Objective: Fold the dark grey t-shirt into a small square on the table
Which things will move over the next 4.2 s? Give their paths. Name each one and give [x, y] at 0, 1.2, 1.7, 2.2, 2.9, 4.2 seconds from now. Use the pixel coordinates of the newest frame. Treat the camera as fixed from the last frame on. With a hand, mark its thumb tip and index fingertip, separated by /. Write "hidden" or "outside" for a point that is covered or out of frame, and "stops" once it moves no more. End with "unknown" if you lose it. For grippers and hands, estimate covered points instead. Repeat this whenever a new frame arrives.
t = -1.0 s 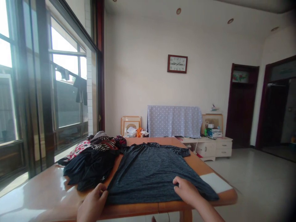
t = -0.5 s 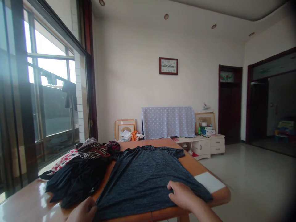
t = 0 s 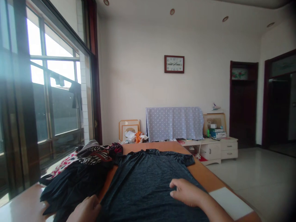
dark grey t-shirt: [152, 182] [152, 182] [152, 182] [152, 182] [153, 176] [155, 176]
pile of black and patterned clothes: [82, 171] [87, 164] [87, 163] [83, 163] [105, 153] [105, 153]
right hand: [174, 195]/[171, 191] [168, 172]/[167, 172] unknown

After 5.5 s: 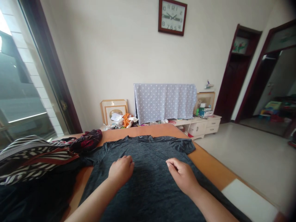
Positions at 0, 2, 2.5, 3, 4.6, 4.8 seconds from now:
dark grey t-shirt: [148, 174] [145, 169] [142, 168] [142, 168] hidden [139, 167]
left hand: [134, 164]/[132, 166] [134, 173]/[131, 179] [134, 175]/[131, 179] stops
right hand: [170, 165]/[166, 165] [174, 139]/[173, 140] [164, 134]/[166, 137] [164, 132]/[164, 132] unknown

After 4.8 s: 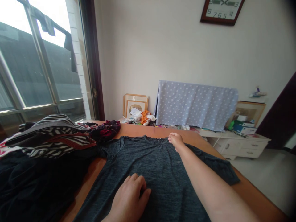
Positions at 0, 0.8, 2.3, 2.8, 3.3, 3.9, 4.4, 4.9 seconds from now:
dark grey t-shirt: [150, 173] hidden [161, 181] hidden hidden [156, 175] [163, 191] [163, 191]
left hand: [146, 190]/[144, 193] [150, 187]/[144, 192] [150, 186]/[143, 192] [149, 187]/[143, 192] [149, 187]/[143, 192] [148, 187]/[143, 192] [149, 189]/[144, 192] [151, 197]/[145, 194]

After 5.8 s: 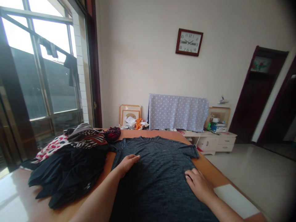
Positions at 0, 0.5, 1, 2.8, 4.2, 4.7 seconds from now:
dark grey t-shirt: [157, 171] [156, 172] [154, 178] [154, 184] [154, 193] [155, 192]
left hand: [140, 156]/[139, 162] [140, 171]/[140, 167] [107, 166]/[107, 167] [84, 218]/outside outside outside

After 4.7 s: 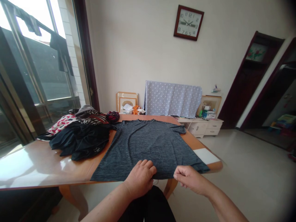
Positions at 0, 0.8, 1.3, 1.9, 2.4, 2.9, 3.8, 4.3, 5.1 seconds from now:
left hand: [154, 182]/[155, 178] [152, 165]/[152, 168] [148, 168]/[148, 165] [154, 170]/[153, 163] [156, 176]/[153, 163] [155, 178]/[153, 163] [131, 155]/[130, 153] [124, 154]/[122, 153] [123, 134]/[122, 135]
right hand: [176, 176]/[177, 181] [160, 180]/[158, 183] [163, 186]/[162, 189] [181, 174]/[184, 181] [197, 172]/[196, 177] [208, 164]/[208, 167] [197, 163]/[197, 162] [191, 159]/[191, 161] [165, 139]/[164, 139]

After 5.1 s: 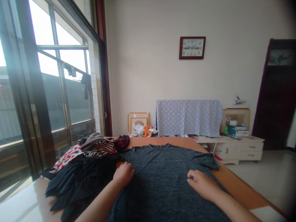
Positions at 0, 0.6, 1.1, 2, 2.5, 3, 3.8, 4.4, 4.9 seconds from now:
dark grey t-shirt: [162, 179] [162, 179] [164, 174] [167, 169] [166, 166] [166, 166] [166, 166] [164, 170] [165, 172]
left hand: [133, 171]/[132, 171] [135, 164]/[135, 165] [136, 151]/[136, 152] [144, 147]/[143, 148] [153, 148]/[150, 147] [154, 152]/[152, 152] [188, 185]/[182, 177] stops
right hand: [191, 181]/[190, 181] [179, 163]/[178, 164] [179, 163]/[179, 164] [179, 163]/[179, 164] [180, 163]/[179, 164] [179, 163]/[179, 163] [181, 160]/[180, 162] [192, 155]/[192, 156] [198, 159]/[197, 161]

